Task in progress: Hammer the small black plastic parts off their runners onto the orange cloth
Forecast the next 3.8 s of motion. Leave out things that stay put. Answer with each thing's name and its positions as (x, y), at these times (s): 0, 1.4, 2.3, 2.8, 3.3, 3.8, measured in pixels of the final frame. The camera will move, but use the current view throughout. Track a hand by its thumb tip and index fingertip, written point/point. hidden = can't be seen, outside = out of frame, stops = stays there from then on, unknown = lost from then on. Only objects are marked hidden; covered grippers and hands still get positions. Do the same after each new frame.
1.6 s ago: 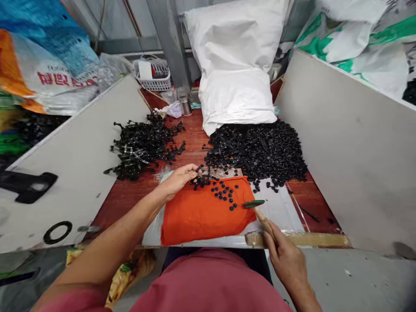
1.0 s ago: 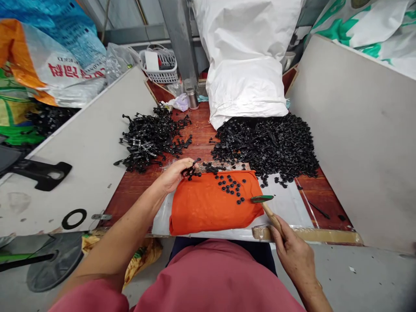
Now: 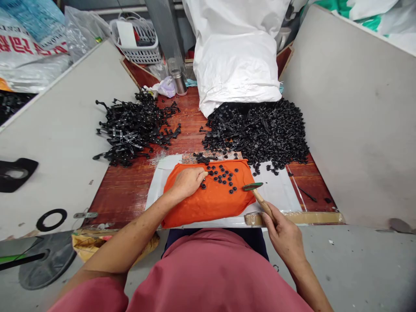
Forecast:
hammer with green head and wooden handle: (261, 201) (226, 174) (223, 176) (226, 190) (262, 191) (259, 189)
black plastic runner: (202, 179) (206, 178) (209, 189) (216, 195) (199, 176) (199, 176)
left hand: (206, 173)/(202, 181) (207, 173)/(203, 181) (211, 183)/(212, 173) (213, 183)/(216, 189) (203, 167)/(200, 176) (206, 169)/(201, 175)
right hand: (266, 213)/(265, 202) (237, 188)/(232, 172) (221, 190)/(220, 187) (219, 207)/(218, 199) (264, 201)/(261, 190) (262, 200)/(258, 186)

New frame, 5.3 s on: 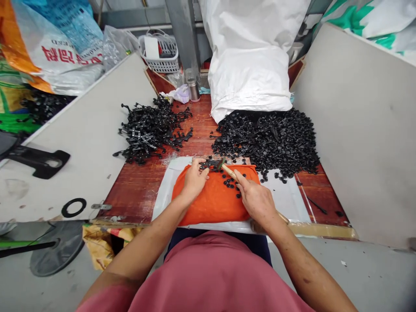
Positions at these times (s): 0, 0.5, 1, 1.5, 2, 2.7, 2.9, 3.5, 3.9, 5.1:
hammer with green head and wooden handle: (232, 174) (260, 186) (267, 196) (264, 185) (210, 166) (253, 185) (251, 208) (247, 210) (248, 207) (225, 182)
black plastic runner: (204, 166) (213, 169) (206, 170) (196, 169) (166, 199) (206, 181) (210, 180) stops
left hand: (208, 169)/(207, 161) (215, 166)/(212, 169) (210, 165)/(206, 166) (198, 163)/(197, 162) (167, 193)/(167, 191) (204, 172)/(204, 176) (207, 171)/(207, 175) (208, 171)/(208, 175) (208, 174)/(209, 178) (206, 175)/(207, 176)
right hand: (241, 185)/(234, 170) (267, 199)/(264, 182) (272, 207)/(269, 194) (262, 196)/(262, 197) (217, 165)/(216, 167) (260, 196)/(254, 184) (263, 223)/(255, 207) (257, 224)/(249, 208) (258, 219)/(251, 203) (236, 192)/(230, 176)

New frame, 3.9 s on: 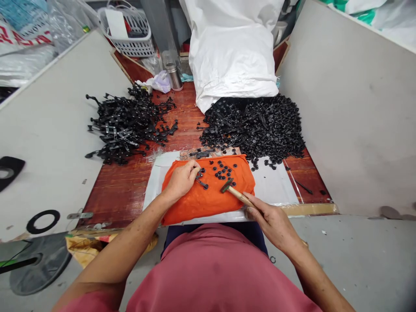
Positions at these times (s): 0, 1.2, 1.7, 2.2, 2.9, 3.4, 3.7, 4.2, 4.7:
hammer with green head and wooden handle: (240, 197) (216, 174) (263, 176) (260, 179) stops
black plastic runner: (201, 154) (201, 154) (201, 154) (206, 150) (197, 180) (205, 160) (204, 165) (208, 172) (213, 171)
left hand: (198, 168)/(199, 172) (196, 169)/(197, 170) (134, 110)/(121, 94) (202, 151)/(209, 152) (207, 172)/(202, 170) (202, 163)/(208, 161) (200, 169)/(206, 165) (209, 176)/(210, 172) (213, 178)/(212, 180)
right hand: (251, 208)/(243, 193) (227, 184)/(220, 168) (267, 187)/(265, 174) (265, 189)/(262, 180) (264, 190)/(259, 179) stops

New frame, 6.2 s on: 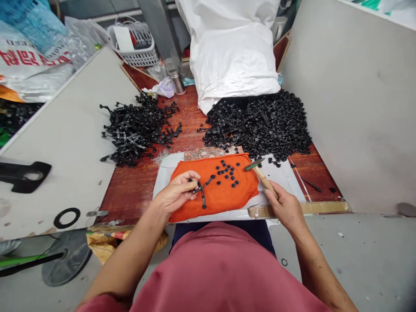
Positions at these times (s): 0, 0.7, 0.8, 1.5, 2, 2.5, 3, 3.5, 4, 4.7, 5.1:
hammer with green head and wooden handle: (263, 179) (233, 183) (231, 185) (231, 190) (229, 191) (266, 189) (260, 191) stops
black plastic runner: (202, 189) (219, 207) (216, 205) (211, 199) (213, 197) (209, 182) stops
left hand: (200, 184)/(199, 180) (219, 197)/(221, 182) (218, 198)/(218, 181) (212, 191)/(203, 181) (213, 186)/(211, 189) (208, 174)/(205, 179) (211, 175)/(208, 179) stops
right hand: (268, 191)/(265, 181) (226, 201)/(226, 199) (225, 202)/(225, 201) (223, 203)/(224, 204) (222, 204)/(222, 202) (266, 202)/(262, 195) (263, 203)/(259, 195) stops

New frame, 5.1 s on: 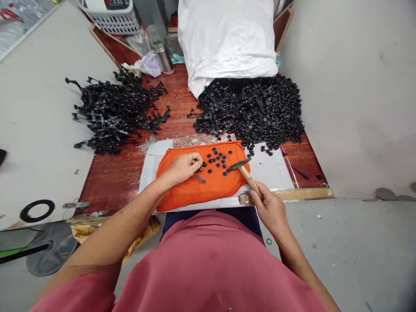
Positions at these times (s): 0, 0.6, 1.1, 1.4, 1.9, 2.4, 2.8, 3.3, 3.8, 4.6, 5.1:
hammer with green head and wooden handle: (249, 179) (248, 179) (226, 171) (219, 169) (219, 169) (247, 171) (252, 176) (251, 175) (251, 175) (252, 176) (239, 174)
left hand: (203, 163)/(201, 166) (205, 163)/(203, 167) (200, 163)/(203, 163) (199, 164)/(202, 162) (199, 164)/(201, 163) (201, 168)/(203, 161) (201, 171)/(203, 170) stops
right hand: (252, 191)/(249, 182) (252, 191)/(249, 182) (237, 182)/(231, 167) (231, 181)/(225, 164) (230, 180)/(224, 164) (254, 183)/(250, 167) (258, 189)/(255, 175) (258, 189)/(254, 175) (258, 189)/(255, 175) (258, 189)/(254, 175) (250, 189)/(244, 170)

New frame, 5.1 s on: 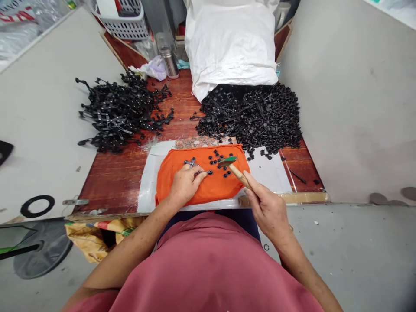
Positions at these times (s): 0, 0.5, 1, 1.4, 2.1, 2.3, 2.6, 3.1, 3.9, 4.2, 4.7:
hammer with green head and wooden handle: (240, 176) (223, 180) (224, 177) (227, 177) (249, 174) (249, 175) (248, 174) (249, 174) (248, 174) (233, 170) (222, 173)
black plastic runner: (196, 169) (195, 169) (193, 173) (205, 179) (207, 159) (208, 159) (201, 160) (198, 162) stops
left hand: (205, 173)/(205, 173) (204, 173)/(205, 174) (183, 166)/(189, 163) (201, 185)/(205, 185) (211, 163)/(210, 159) (210, 163)/(211, 163) (206, 162)/(203, 166) (203, 163)/(199, 171) stops
right hand: (250, 190)/(245, 172) (237, 192)/(229, 175) (235, 190)/(229, 175) (239, 190)/(233, 174) (255, 186)/(252, 172) (255, 186)/(252, 172) (255, 186)/(252, 173) (255, 186)/(252, 173) (256, 187)/(253, 173) (243, 184)/(237, 165) (233, 185)/(227, 168)

